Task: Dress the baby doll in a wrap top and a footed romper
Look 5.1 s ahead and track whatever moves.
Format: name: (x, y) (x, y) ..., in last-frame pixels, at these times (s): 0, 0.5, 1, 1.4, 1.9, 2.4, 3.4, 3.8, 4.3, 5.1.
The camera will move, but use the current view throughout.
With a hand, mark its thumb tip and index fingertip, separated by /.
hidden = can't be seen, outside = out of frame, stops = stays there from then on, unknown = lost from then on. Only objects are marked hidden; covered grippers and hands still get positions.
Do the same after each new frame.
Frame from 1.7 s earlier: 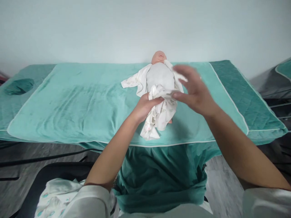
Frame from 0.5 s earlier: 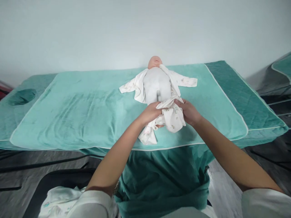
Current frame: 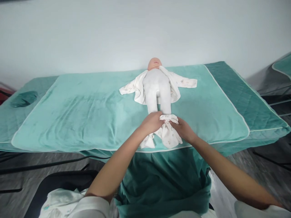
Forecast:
white patterned baby pants: (165, 131) (166, 124) (166, 120) (164, 110) (160, 106) stops
left hand: (164, 120)/(163, 121) (172, 115)/(170, 115) (171, 119)/(171, 110) (163, 100)/(165, 94) (158, 94)/(156, 90) (151, 96)/(149, 93) (152, 97)/(151, 95) (157, 101)/(154, 92) (153, 96)/(149, 95) (156, 99)/(153, 99)
right hand: (168, 121)/(167, 120) (176, 111)/(175, 113) (177, 105)/(176, 107) (174, 94)/(174, 96) (169, 91)/(169, 90) (149, 98)/(156, 97) (155, 98)/(159, 96) (158, 88)/(159, 88) (155, 101)/(153, 98) (156, 92)/(152, 91)

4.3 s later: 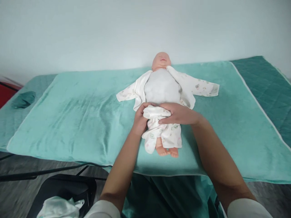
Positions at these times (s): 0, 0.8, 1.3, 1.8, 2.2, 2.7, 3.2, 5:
white patterned baby pants: (162, 128) (163, 125) (162, 125) (166, 131) (170, 137) (172, 147) (167, 148) (167, 145)
left hand: (156, 112)/(152, 109) (160, 117)/(156, 113) (156, 113)/(154, 108) (159, 115)/(157, 111) (170, 126)/(160, 126) (169, 157)/(164, 152) (160, 161)/(157, 158) (158, 149)/(146, 124)
right hand: (159, 123)/(156, 115) (161, 108)/(156, 104) (161, 116)/(158, 112) (160, 123)/(158, 117) (165, 131)/(165, 124) (166, 132)/(163, 130) (165, 136)/(162, 132) (166, 138)/(165, 133)

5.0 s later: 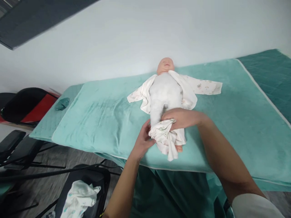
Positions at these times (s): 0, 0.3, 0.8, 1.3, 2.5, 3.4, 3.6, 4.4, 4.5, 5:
white patterned baby pants: (167, 137) (167, 137) (168, 136) (164, 131) (163, 125) (165, 125) (166, 122) (167, 124) stops
white baby wrap top: (188, 87) (188, 87) (188, 87) (188, 87) (188, 87) (188, 87) (188, 87) (191, 87) (194, 91) (189, 80)
left hand: (158, 140)/(150, 120) (157, 134)/(151, 119) (157, 131)/(153, 127) (148, 115)/(145, 114) (154, 137)/(151, 130) (144, 109)/(145, 107) (154, 106)/(156, 105) (150, 105)/(150, 105) (149, 105)/(149, 104) (155, 115)/(157, 110)
right hand: (165, 130)/(165, 127) (166, 129)/(168, 125) (167, 126)/(170, 122) (166, 119)/(167, 116) (163, 111)/(166, 111) (165, 113)/(166, 114) (168, 104)/(169, 107) (197, 97)/(200, 93) (206, 103)/(209, 96) (179, 110)/(180, 107)

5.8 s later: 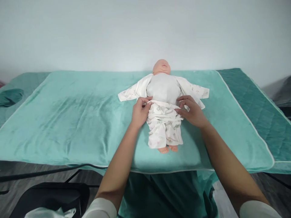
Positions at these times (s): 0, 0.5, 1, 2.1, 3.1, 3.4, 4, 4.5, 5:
white patterned baby pants: (164, 124) (165, 117) (164, 117) (163, 118) (164, 118) (164, 118) (165, 117) (163, 118) (163, 116)
baby doll: (163, 91) (163, 91) (163, 91) (163, 91) (163, 91) (163, 91) (163, 91) (163, 91) (163, 84)
left hand: (150, 102)/(149, 103) (144, 94)/(141, 96) (144, 95)/(144, 95) (141, 93)/(138, 95) (149, 104)/(149, 98) (149, 105)/(148, 95) (150, 102)/(150, 94) (149, 106)/(151, 95) (152, 104)/(152, 95)
right hand: (176, 110)/(181, 110) (176, 91)/(179, 94) (180, 92)/(182, 90) (182, 88)/(185, 93) (177, 101)/(178, 96) (178, 102)/(179, 98) (176, 99)/(178, 98) (174, 104)/(172, 105) (173, 103)/(170, 101)

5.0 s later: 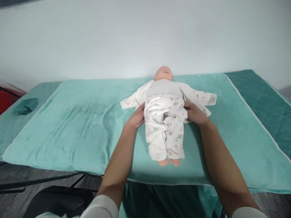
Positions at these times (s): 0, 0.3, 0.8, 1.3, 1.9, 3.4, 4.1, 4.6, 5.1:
left hand: (154, 113)/(154, 102) (154, 110)/(154, 102) (153, 108)/(154, 102) (154, 105)/(153, 99) (155, 107)/(154, 102) (150, 91)/(148, 93) (156, 91)/(155, 89) (151, 86)/(148, 88) (152, 86)/(156, 84)
right hand: (176, 112)/(173, 109) (176, 104)/(176, 105) (171, 108)/(175, 103) (175, 105)/(175, 105) (177, 104)/(176, 106) (172, 92)/(178, 94) (171, 90)/(173, 91) (168, 86)/(169, 87) (166, 84)/(166, 83)

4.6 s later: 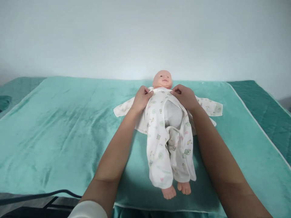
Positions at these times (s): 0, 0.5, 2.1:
left hand: (152, 92)/(148, 94) (153, 91)/(158, 89) (158, 113)/(154, 106)
right hand: (171, 93)/(173, 94) (170, 90)/(169, 89) (182, 106)/(181, 109)

